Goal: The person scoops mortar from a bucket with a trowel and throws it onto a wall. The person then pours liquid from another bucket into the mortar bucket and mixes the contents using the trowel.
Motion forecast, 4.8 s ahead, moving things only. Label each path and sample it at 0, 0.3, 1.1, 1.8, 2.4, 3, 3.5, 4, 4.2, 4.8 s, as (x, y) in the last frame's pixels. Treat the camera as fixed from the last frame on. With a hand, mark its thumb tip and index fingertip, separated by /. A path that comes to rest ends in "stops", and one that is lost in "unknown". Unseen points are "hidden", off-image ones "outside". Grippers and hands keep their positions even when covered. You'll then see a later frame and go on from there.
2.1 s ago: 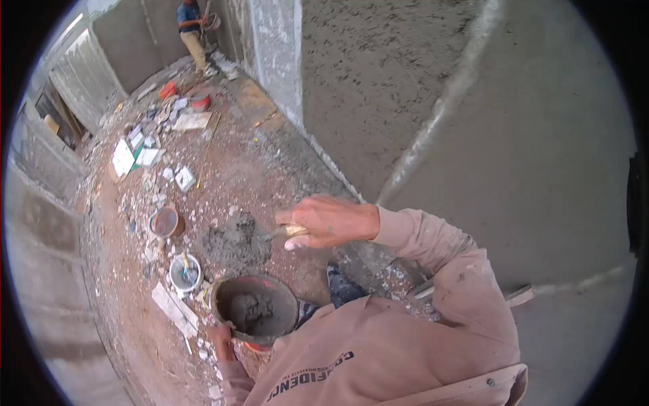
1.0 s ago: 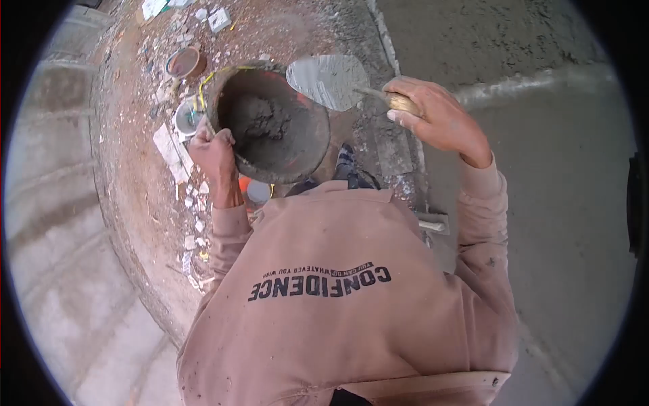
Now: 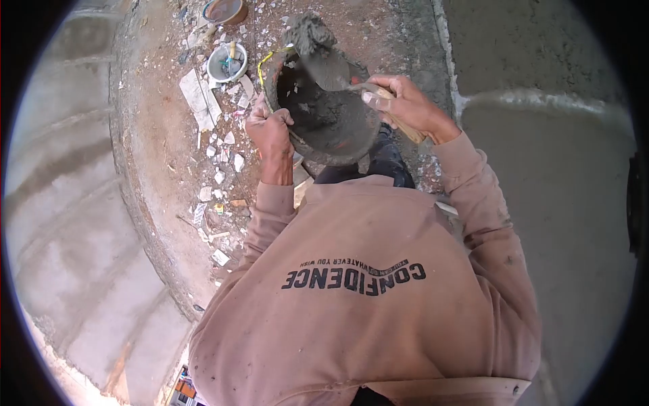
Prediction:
wooden-handled steel trowel: (350, 83) (345, 83) (350, 80) hidden (386, 70) (329, 112) (299, 133) (344, 23) hidden hidden
mortar-caked bucket with yellow handle: (322, 107) (313, 104) (311, 97) (321, 88) (344, 79) (313, 110) (283, 118) (299, 100) (295, 91) (331, 73)
left hand: (283, 112)/(276, 89) (283, 116)/(278, 115) (268, 110)/(255, 90) (265, 99)/(257, 101) (280, 75)/(288, 76) (282, 127)/(261, 135) (248, 135)/(235, 144) (248, 124)/(238, 104) (243, 117)/(228, 94) (241, 78)/(250, 65)
right hand: (367, 103)/(366, 95) (360, 100)/(364, 95) (375, 109)/(381, 92) unknown

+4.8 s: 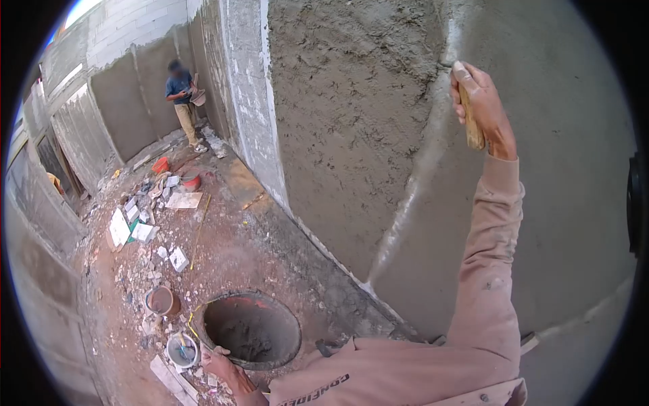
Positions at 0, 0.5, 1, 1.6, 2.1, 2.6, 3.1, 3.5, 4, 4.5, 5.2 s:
wooden-handled steel trowel: (453, 77) (273, 371) outside (227, 383) outside (334, 241) (255, 357) (264, 342) (263, 368) (241, 352) (407, 99)
mortar-caked bucket with yellow handle: (248, 330) (264, 381) outside (249, 400) (245, 349) (250, 343) (252, 365) (245, 356) (248, 355) (243, 363) (244, 328)
left hand: (201, 347)/(204, 339) (243, 391)/(235, 399) outside outside (218, 375)/(202, 365) (216, 358)/(207, 345) (230, 378)/(221, 382) (226, 374)/(219, 380) (232, 375)/(225, 382) (220, 385)/(197, 363) (223, 351)/(198, 336)
right hand: (453, 74)/(449, 87) (289, 374)/(285, 367) outside/(291, 405) (259, 392)/(255, 372) outside/(354, 27) (373, 249)/(365, 248) (284, 365)/(270, 357) (294, 348)/(282, 340) (276, 369)/(275, 354) (271, 358)/(265, 335) (400, 107)/(392, 114)

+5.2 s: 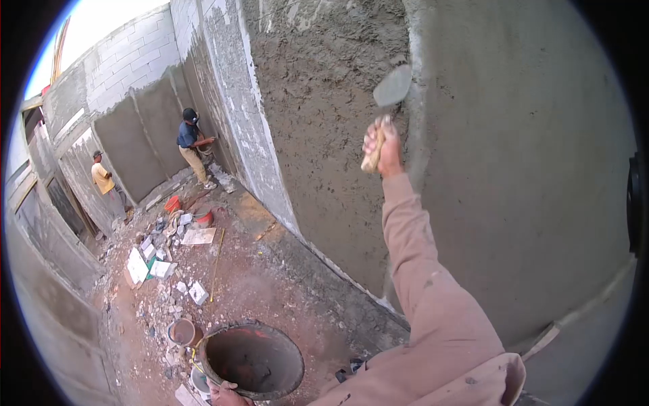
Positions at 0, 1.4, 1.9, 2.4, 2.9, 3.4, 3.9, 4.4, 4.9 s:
wooden-handled steel trowel: (386, 110) (239, 311) (220, 284) (209, 299) (204, 302) (201, 329) (177, 288) (132, 166) (415, 85)
mortar-caked bucket with yellow handle: (251, 361) (236, 311) (216, 294) (187, 295) (171, 297) (184, 312) (191, 309) (207, 290) (211, 286)
left hand: (231, 384)/(207, 371) (215, 335)/(207, 334) (202, 309)/(194, 312) (177, 310)/(172, 311) (163, 312)/(159, 311) (174, 327)/(170, 326) (170, 327)/(162, 308) (186, 307)/(176, 292) (186, 293)/(185, 292)
right hand: (379, 120)/(372, 130) (259, 322)/(249, 314) (240, 303)/(235, 295) (221, 307)/(220, 301) (209, 306)/(215, 300) (205, 334)/(211, 329) (189, 296)/(192, 285) (144, 156)/(159, 155) (415, 88)/(410, 95)

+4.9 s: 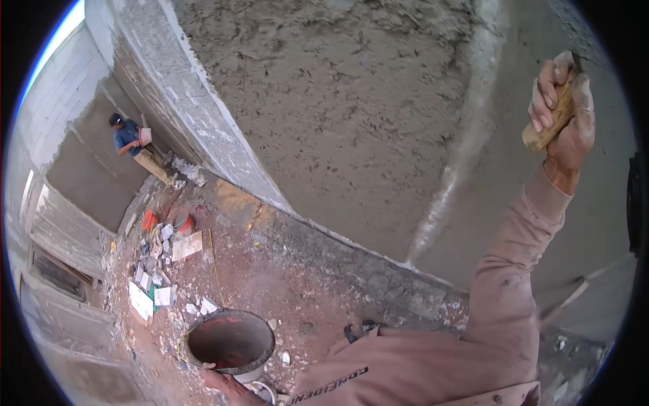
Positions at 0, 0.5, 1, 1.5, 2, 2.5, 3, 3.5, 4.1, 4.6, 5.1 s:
wooden-handled steel trowel: (568, 76) (417, 378) (373, 405) outside outside outside (448, 381) (477, 320) (466, 330) (415, 365) (436, 349)
mortar-caked bucket with yellow handle: (230, 343) (264, 317) (296, 303) (388, 325) outside outside hidden hidden outside stops
left hand: (209, 364)/(207, 362) (262, 330)/(259, 327) (282, 315)/(281, 312) (364, 324)/(363, 324) outside (442, 351)/(441, 347) (343, 353)/(339, 353) outside outside outside outside
right hand: (576, 87)/(549, 82) (401, 379)/(403, 382) outside outside outside outside (466, 378)/(469, 374) (478, 337)/(480, 329) (472, 338)/(472, 334) (427, 368)/(430, 364) (445, 353)/(448, 347)

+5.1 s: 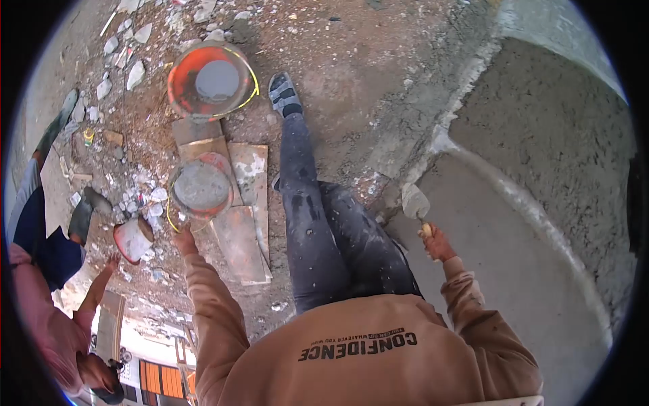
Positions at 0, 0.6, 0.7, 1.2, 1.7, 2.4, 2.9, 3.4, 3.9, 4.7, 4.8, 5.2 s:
wooden-handled steel trowel: (419, 211) (450, 209) (463, 211) (484, 209) (473, 165) (451, 36) (452, 21) (461, 42) (448, 24) hidden hidden hidden
faded red mortar bucket with yellow handle: (201, 187) (220, 186) (232, 156) (323, 70) outside (448, 19) (434, 25) stops
left hand: (188, 221)/(179, 222) (217, 207)/(211, 194) (249, 179)/(241, 164) (346, 78)/(341, 45) outside (455, 9)/(454, 13) outside (347, 2)/(337, 4) (348, 11)/(337, 14) outside outside unknown
right hand: (420, 231)/(425, 230) (444, 231)/(445, 226) (457, 232)/(457, 225) (481, 226)/(471, 226) (473, 175)/(467, 171) (455, 41)/(454, 44) (455, 32)/(455, 33) (460, 47)/(460, 50) (449, 35)/(448, 39) unknown

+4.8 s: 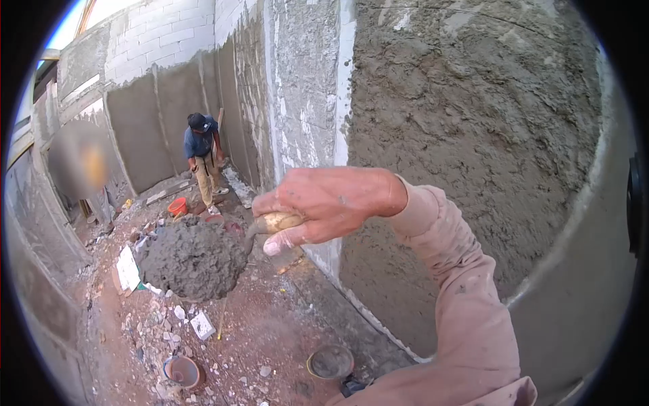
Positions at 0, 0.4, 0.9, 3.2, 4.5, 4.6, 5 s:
wooden-handled steel trowel: (223, 250) (323, 14) (383, 167) hidden (326, 366) (325, 365) (328, 344)
left hand: (272, 396)/(272, 395) (276, 369)/(275, 368) outside unknown
right hand: (272, 252)/(280, 225) (350, 19)/(342, 34) (377, 187)/(376, 190) unknown

